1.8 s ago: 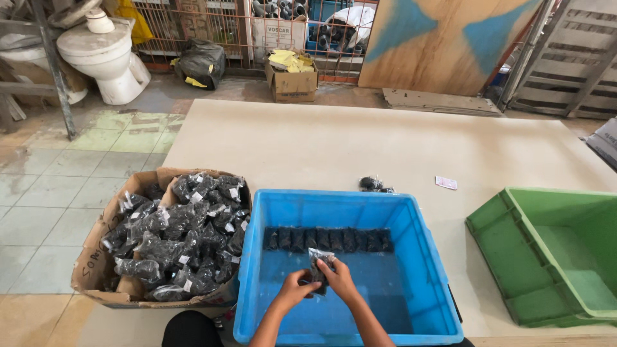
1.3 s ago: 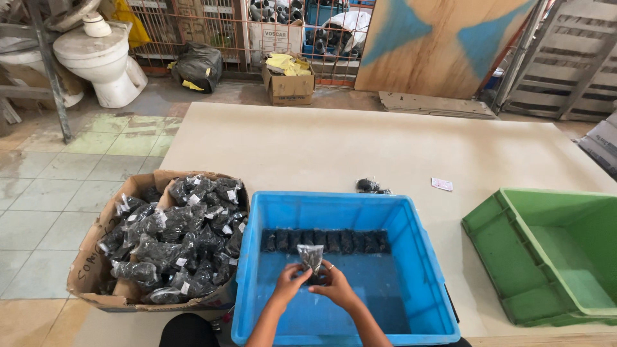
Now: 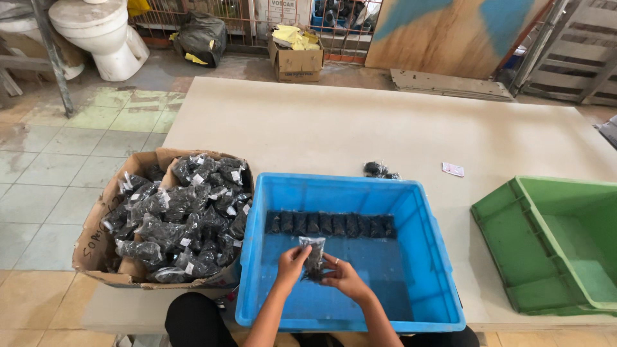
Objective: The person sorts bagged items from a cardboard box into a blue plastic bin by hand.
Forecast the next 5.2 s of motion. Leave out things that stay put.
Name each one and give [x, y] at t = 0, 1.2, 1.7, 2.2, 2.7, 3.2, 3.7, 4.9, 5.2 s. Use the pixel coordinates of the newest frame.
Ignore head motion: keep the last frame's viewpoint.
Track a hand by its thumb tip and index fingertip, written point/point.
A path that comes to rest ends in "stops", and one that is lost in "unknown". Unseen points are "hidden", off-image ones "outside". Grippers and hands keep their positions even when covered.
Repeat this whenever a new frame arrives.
clear bag of black parts: [312, 258] [311, 259] [313, 254] [289, 238] [273, 243] [268, 239] hidden [270, 248] [270, 248]
clear bag of black parts: hidden hidden hidden hidden hidden hidden hidden [231, 214] [218, 202]
left hand: [314, 246]/[304, 263] [311, 247]/[308, 264] [316, 276]/[311, 256] [293, 249]/[286, 233] [284, 258]/[274, 245] [287, 259]/[283, 248] [275, 224]/[278, 217] [234, 234]/[232, 227] [211, 223]/[236, 218]
right hand: [317, 282]/[318, 254] [313, 277]/[317, 255] [311, 271]/[316, 253] [282, 257]/[289, 228] [270, 250]/[270, 241] [282, 273]/[286, 255] [271, 222]/[274, 205] [232, 221]/[221, 210] [223, 213]/[231, 213]

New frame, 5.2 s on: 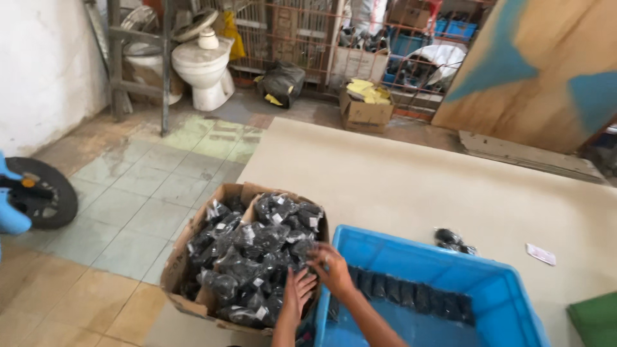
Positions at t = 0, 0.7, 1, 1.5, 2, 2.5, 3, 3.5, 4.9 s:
clear bag of black parts: [305, 254] [392, 333] outside [399, 345] outside [389, 341] [391, 314] [404, 304] [386, 331]
left hand: [289, 273]/[310, 271] [403, 339]/[401, 335] outside/[408, 343] [401, 327]/[400, 330] [399, 325]/[397, 328] [396, 341]/[390, 331] [397, 338]/[393, 317] [408, 336]/[402, 304] [390, 321]/[403, 321]
right hand: [308, 267]/[316, 270] [422, 333]/[413, 321] [415, 338]/[408, 335] [410, 329]/[404, 332] [396, 329]/[390, 329] [398, 335]/[393, 326] [393, 327]/[399, 307] [417, 316]/[413, 297] outside/[385, 334]

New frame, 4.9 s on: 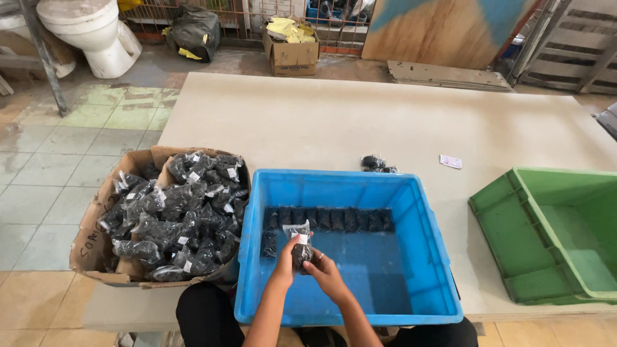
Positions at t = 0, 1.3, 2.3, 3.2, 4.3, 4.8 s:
clear bag of black parts: [300, 246] [298, 248] [289, 230] [279, 226] hidden hidden
clear bag of black parts: hidden hidden hidden hidden [218, 242] [270, 233]
left hand: [301, 237]/[315, 235] [285, 232]/[304, 236] [299, 237]/[283, 224] [293, 236]/[289, 222] [222, 248]/[219, 236] [278, 242]/[282, 235]
right hand: [304, 266]/[301, 249] [305, 264]/[308, 247] [284, 239]/[277, 218] [281, 226]/[279, 207] [219, 246]/[217, 248] [281, 265]/[274, 246]

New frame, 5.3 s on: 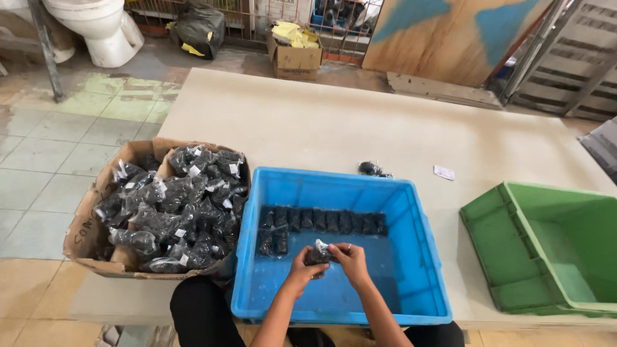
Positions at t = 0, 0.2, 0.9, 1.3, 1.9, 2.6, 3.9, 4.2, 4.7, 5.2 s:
clear bag of black parts: [317, 257] [319, 258] [305, 251] [303, 243] [307, 244] [315, 247] [306, 246] [310, 249] [318, 251] [308, 247]
left hand: [332, 268]/[320, 260] [329, 267]/[322, 262] [318, 258]/[311, 248] [311, 243]/[308, 239] [312, 239]/[315, 240] [316, 239]/[318, 240] [309, 247]/[308, 243] [315, 251]/[315, 245] [322, 275]/[316, 249] [314, 243]/[310, 239]
right hand: [330, 251]/[329, 257] [331, 246]/[331, 253] [321, 239]/[316, 234] [311, 268]/[312, 259] [320, 260]/[324, 243] [316, 251]/[318, 241] [320, 257]/[314, 255] [314, 261]/[307, 254] [326, 260]/[322, 253] [322, 255]/[321, 248]

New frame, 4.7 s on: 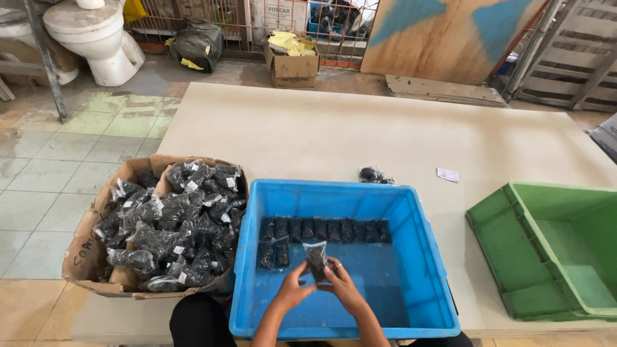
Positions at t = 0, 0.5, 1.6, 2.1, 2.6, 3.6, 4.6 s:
clear bag of black parts: [317, 262] [306, 259] [311, 267] [312, 266] [309, 263] [310, 278] [305, 270]
left hand: [322, 287]/[316, 261] [313, 255]/[309, 251] [312, 251]/[310, 260] [308, 253]/[304, 257] [307, 253]/[305, 256] [312, 266]/[310, 264] [316, 275]/[312, 273]
right hand: [326, 271]/[322, 264] [321, 266]/[320, 260] [315, 272]/[305, 269] [312, 274]/[317, 255] [313, 273]/[322, 253] [313, 278]/[313, 270] [308, 286]/[309, 274]

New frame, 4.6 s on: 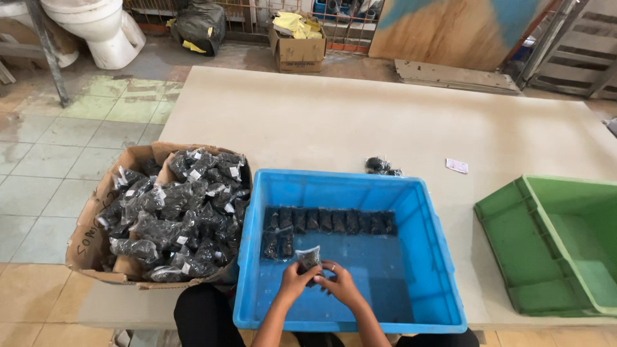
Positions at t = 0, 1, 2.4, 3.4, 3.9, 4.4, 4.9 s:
clear bag of black parts: [310, 264] [302, 241] stops
clear bag of black parts: hidden hidden [216, 224] [266, 224] [335, 253] [330, 257] [323, 259]
left hand: [322, 270]/[318, 267] [308, 258]/[299, 234] [218, 239]/[210, 213] [276, 231]/[261, 222] [336, 241]/[338, 238] [327, 242]/[330, 246] [326, 254]/[328, 248]
right hand: [314, 280]/[315, 268] [304, 251]/[301, 224] [220, 226]/[213, 212] [281, 219]/[277, 220] [347, 247]/[342, 247] [340, 253]/[338, 259] [325, 260]/[320, 257]

